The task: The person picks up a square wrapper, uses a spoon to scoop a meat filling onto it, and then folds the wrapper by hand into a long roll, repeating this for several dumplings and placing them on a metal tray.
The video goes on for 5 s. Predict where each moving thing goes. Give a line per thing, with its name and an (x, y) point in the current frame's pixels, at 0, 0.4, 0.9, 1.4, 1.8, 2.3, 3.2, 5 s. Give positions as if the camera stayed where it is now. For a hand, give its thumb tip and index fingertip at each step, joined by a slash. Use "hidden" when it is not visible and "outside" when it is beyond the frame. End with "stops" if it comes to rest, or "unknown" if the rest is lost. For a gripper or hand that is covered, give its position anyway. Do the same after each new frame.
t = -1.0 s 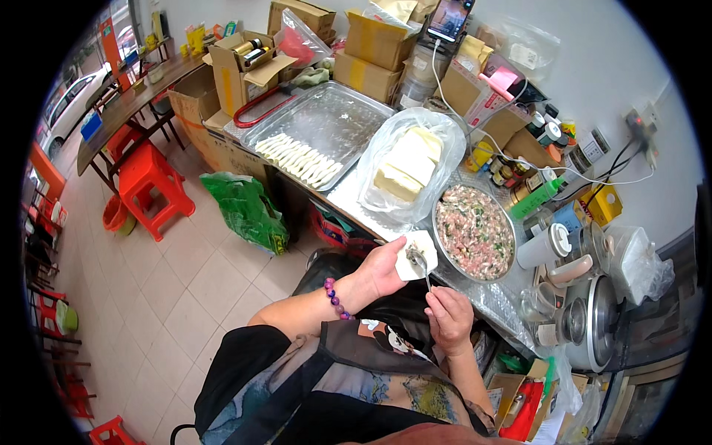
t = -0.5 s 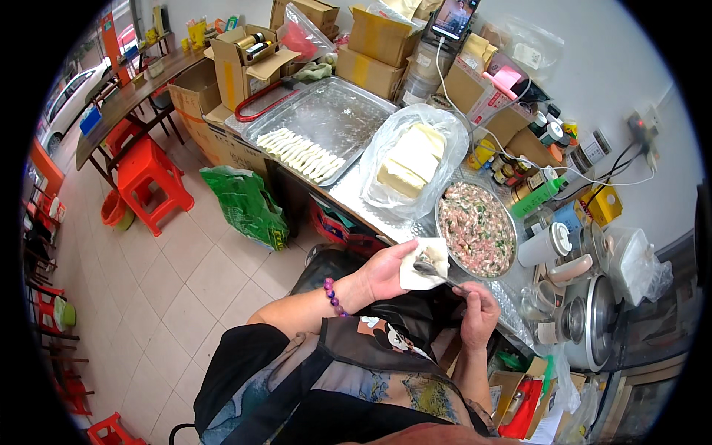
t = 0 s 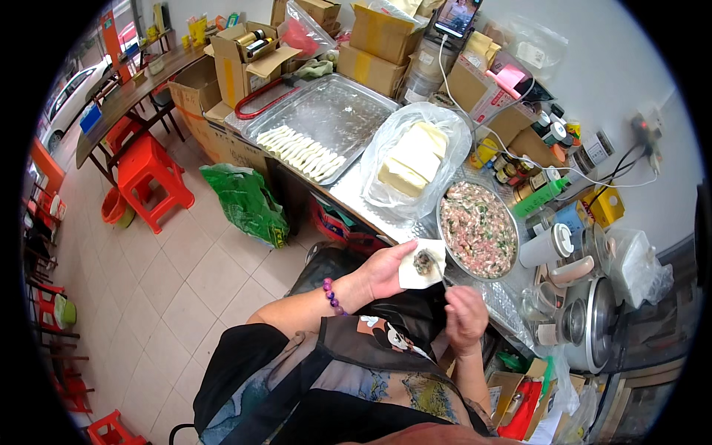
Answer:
square dumpling wrapper with meat filling: (423, 264) (414, 248) (421, 266) (418, 261) (405, 241) (415, 251) (424, 263) (325, 186)
metal spoon: (435, 271) (421, 267) (436, 275) (423, 269) (436, 274) hidden hidden hidden
left hand: (414, 240)/(435, 246) (400, 226)/(425, 229) (417, 244)/(441, 252) (411, 240)/(433, 245) (391, 222)/(415, 222) (403, 231)/(426, 233) (408, 242)/(436, 244) (317, 178)/(331, 170)
right hand: (445, 302)/(449, 294) (429, 306)/(431, 295) (468, 292)/(463, 287) (433, 305)/(434, 293) (448, 301)/(453, 290) (476, 275)/(477, 270) (431, 286)/(429, 272) (527, 286)/(525, 284)

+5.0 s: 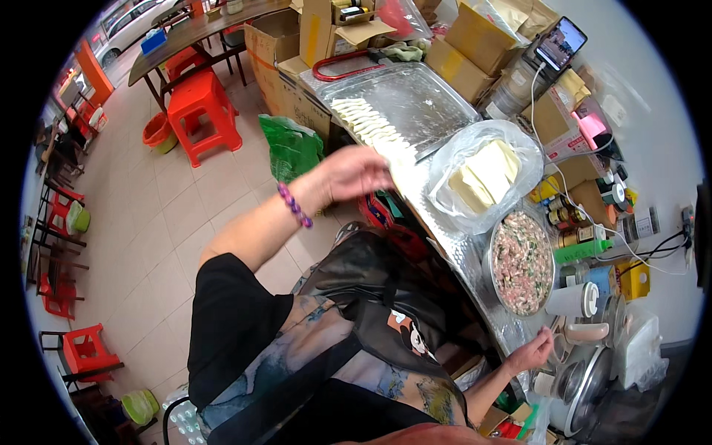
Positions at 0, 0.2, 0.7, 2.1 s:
square dumpling wrapper with meat filling: (404, 175) (353, 85) (343, 103) (352, 100)
left hand: (388, 161)/(403, 157) (354, 86)/(356, 88) (335, 100)/(337, 99) (492, 172)/(490, 169)
right hand: (545, 331)/(543, 328) (530, 324)/(526, 325) stops

